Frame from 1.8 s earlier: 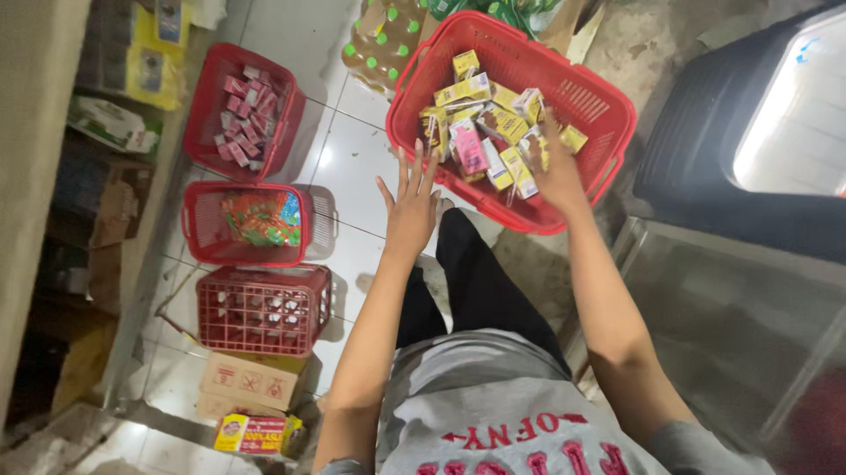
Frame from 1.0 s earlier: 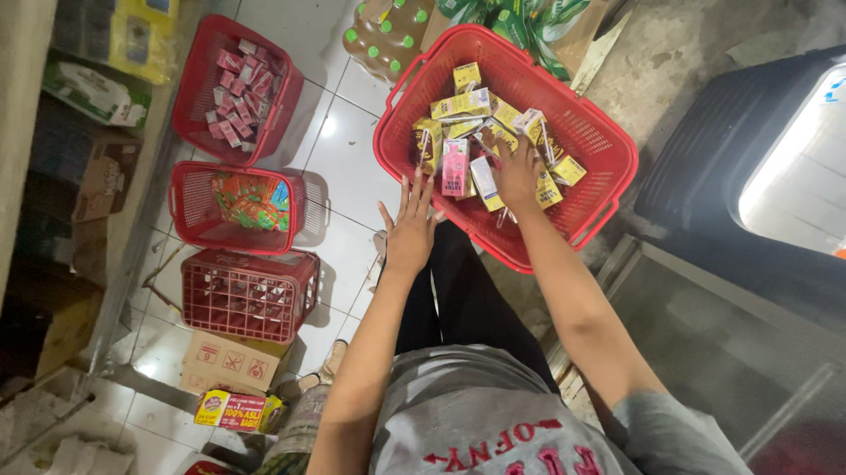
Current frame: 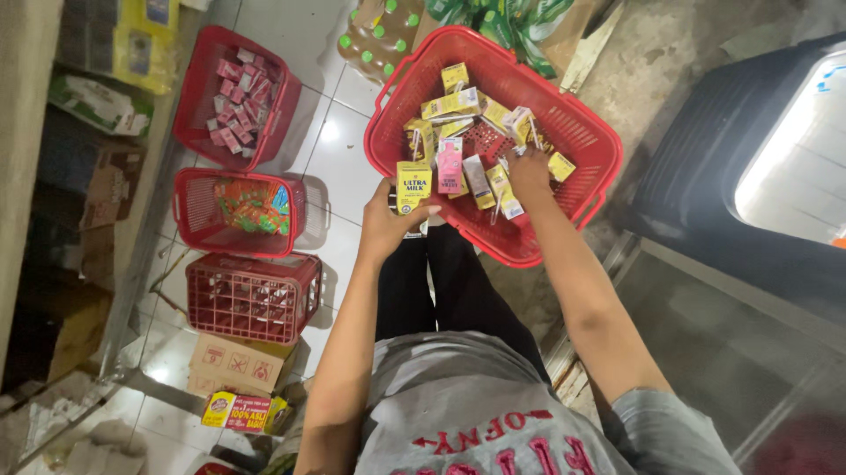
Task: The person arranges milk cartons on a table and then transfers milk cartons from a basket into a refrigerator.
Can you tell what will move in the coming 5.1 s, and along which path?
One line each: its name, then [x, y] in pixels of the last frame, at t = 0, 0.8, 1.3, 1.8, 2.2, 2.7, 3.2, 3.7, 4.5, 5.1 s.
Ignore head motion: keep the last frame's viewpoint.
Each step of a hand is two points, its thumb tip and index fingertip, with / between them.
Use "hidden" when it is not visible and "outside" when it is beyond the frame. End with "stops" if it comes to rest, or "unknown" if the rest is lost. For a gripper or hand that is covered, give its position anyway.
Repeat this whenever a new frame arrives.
yellow Ultra Milk carton: [414, 193] [375, 204] [326, 229] [396, 245] [451, 319] outside outside outside outside outside
yellow Ultra Milk carton: [513, 161] [434, 217] [372, 268] [457, 324] outside outside outside outside outside outside
left hand: [435, 207]/[410, 187] [385, 213]/[376, 189] [342, 248]/[318, 208] [398, 269]/[398, 219] [457, 342]/[475, 296] outside outside outside outside outside
right hand: [517, 166]/[514, 148] [445, 215]/[462, 180] [397, 256]/[398, 191] [459, 283]/[485, 224] [495, 426]/[527, 400] outside outside outside outside outside

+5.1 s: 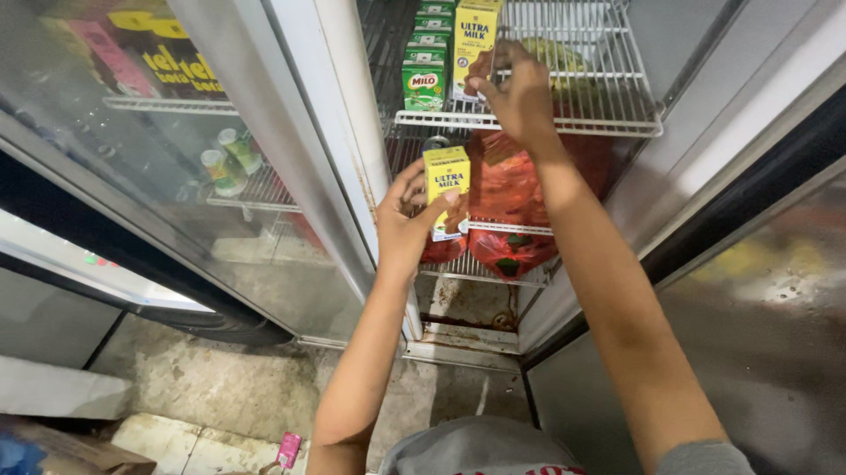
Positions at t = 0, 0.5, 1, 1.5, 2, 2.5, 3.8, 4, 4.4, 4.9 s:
yellow Ultra Milk carton: [447, 193] [438, 191] [494, 44] [460, 60] [474, 62] [468, 56] hidden hidden hidden hidden
yellow Ultra Milk carton: [475, 49] [434, 22] [434, 22] [434, 22] [434, 22] [434, 22] hidden hidden hidden hidden
left hand: [452, 197]/[430, 159] [445, 194]/[420, 154] [430, 161]/[430, 133] [413, 183]/[425, 167] [422, 177]/[436, 166] [451, 131]/[438, 80] outside outside outside outside
right hand: [475, 83]/[490, 55] [475, 152]/[485, 122] [476, 80]/[493, 59] [469, 86]/[492, 53] [472, 92]/[475, 88] [468, 87]/[476, 66] outside outside outside outside

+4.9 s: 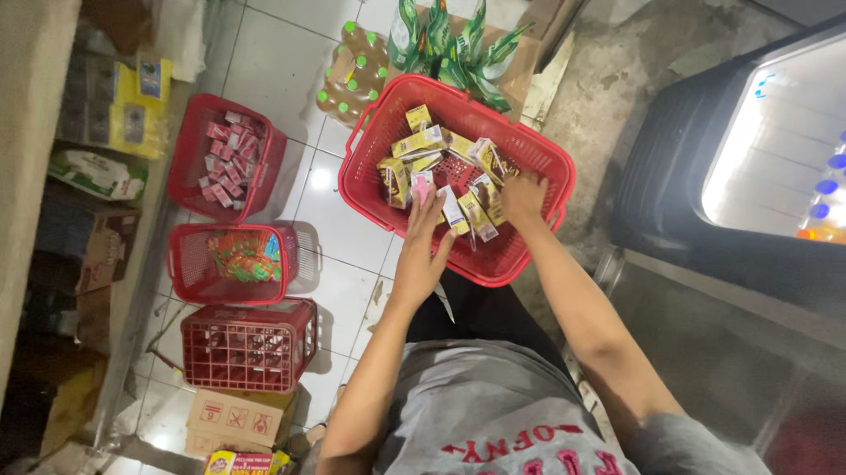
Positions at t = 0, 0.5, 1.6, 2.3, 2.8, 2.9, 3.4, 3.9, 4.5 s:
yellow Ultra Milk carton: [526, 182] [458, 165] [421, 209] [475, 264] [525, 438] outside outside outside outside
yellow Ultra Milk carton: [490, 160] [490, 160] [482, 179] [560, 235] [586, 453] outside outside outside outside
left hand: [458, 231]/[445, 190] [450, 191]/[437, 154] [418, 210]/[404, 192] [459, 248]/[453, 214] [516, 412]/[525, 368] [538, 455]/[551, 410] outside outside outside
right hand: [504, 190]/[511, 178] [480, 150]/[467, 157] [499, 179]/[500, 167] [549, 248]/[559, 202] [546, 420]/[593, 388] [562, 459]/[607, 432] outside outside outside

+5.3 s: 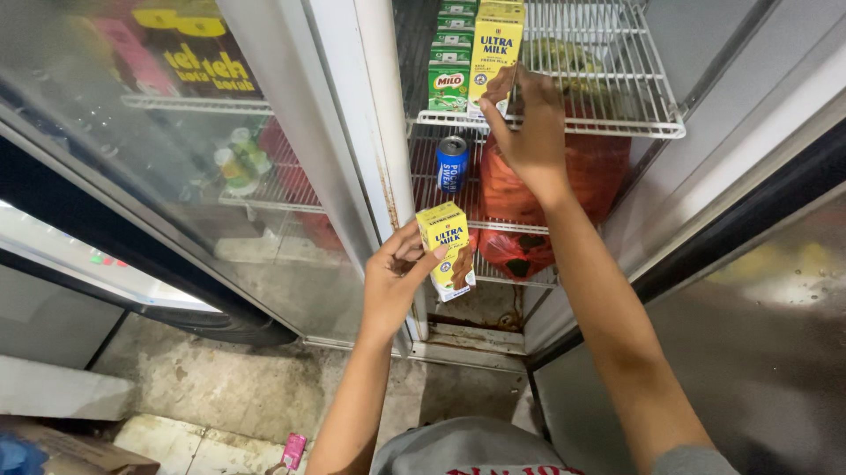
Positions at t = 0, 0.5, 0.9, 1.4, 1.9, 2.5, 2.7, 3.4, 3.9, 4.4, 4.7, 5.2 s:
yellow Ultra Milk carton: [447, 251] [447, 255] [455, 254] [446, 252] [455, 181] [503, 74] [491, 75] [495, 66] [499, 60] [492, 78] [492, 78] hidden
yellow Ultra Milk carton: [494, 66] [500, 59] [494, 58] [491, 56] [497, 29] [497, 29] [497, 29] [497, 29] [497, 29] hidden hidden hidden
left hand: [441, 253]/[429, 218] [443, 256]/[432, 220] [450, 253]/[439, 219] [441, 252]/[431, 217] [448, 189]/[432, 147] [453, 131]/[449, 84] [458, 134]/[455, 88] [473, 127]/[470, 67] [481, 126]/[476, 71] [474, 175]/[457, 120] [358, 324]/[314, 291] outside
right hand: [485, 103]/[514, 66] [492, 99]/[510, 82] [485, 100]/[499, 82] [485, 92]/[499, 69] [476, 196]/[466, 172] [502, 95]/[516, 62] [494, 99]/[513, 64] [493, 81]/[506, 83] [498, 82]/[517, 66] [502, 112]/[519, 85] [362, 275]/[355, 265] outside

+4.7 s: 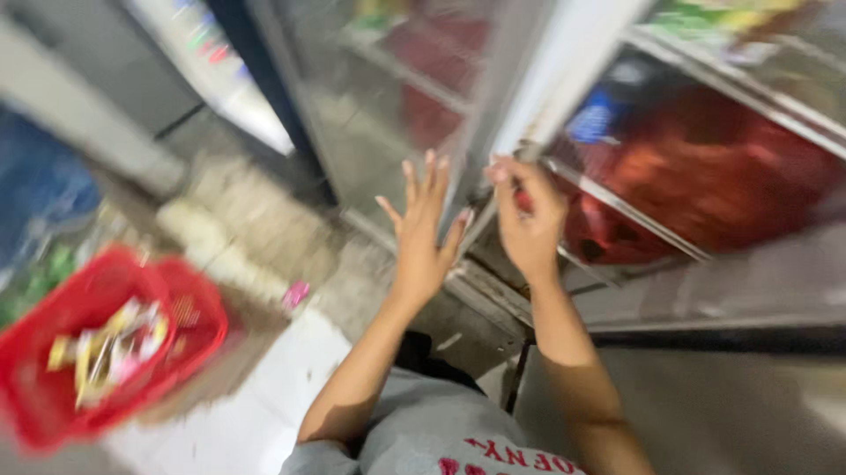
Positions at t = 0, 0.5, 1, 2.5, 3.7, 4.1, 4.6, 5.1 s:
yellow Ultra Milk carton: hidden [162, 332] [162, 332] [125, 409] [80, 410] [131, 319] [323, 252] [499, 204]
yellow Ultra Milk carton: hidden [142, 352] [142, 352] [148, 348] outside [89, 319] [336, 257] [568, 243]
left hand: [463, 217]/[443, 161] [167, 386]/[105, 377] [4, 457]/outside outside outside [3, 363]/outside [260, 281]/[254, 239] [517, 242]/[505, 191]
right hand: [502, 171]/[502, 155] [159, 324]/[145, 304] [108, 350]/[79, 333] [138, 357]/[125, 338] outside [118, 277]/[115, 298] [345, 264]/[350, 239] [575, 256]/[598, 212]

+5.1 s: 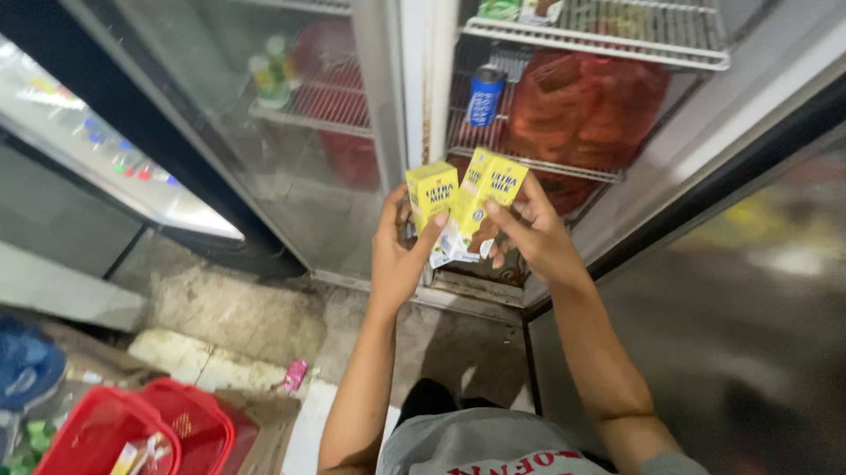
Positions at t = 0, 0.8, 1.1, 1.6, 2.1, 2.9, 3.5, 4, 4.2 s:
yellow Ultra Milk carton: [542, 11] outside outside outside outside hidden hidden hidden hidden
yellow Ultra Milk carton: [434, 206] [486, 59] [492, 65] [488, 79] [471, 86] [475, 94] [492, 106] stops
yellow Ultra Milk carton: [481, 205] [532, 43] [539, 54] [535, 68] [519, 75] outside outside stops
left hand: [441, 219]/[417, 185] [510, 77]/[475, 31] [515, 83]/[479, 37] [511, 101]/[472, 53] [499, 106]/[457, 59] [467, 79]/[455, 59] [486, 93]/[482, 75] [496, 92]/[490, 76] [494, 88]/[488, 71]
right hand: [487, 210]/[493, 172] outside outside outside [564, 7]/outside outside outside outside outside

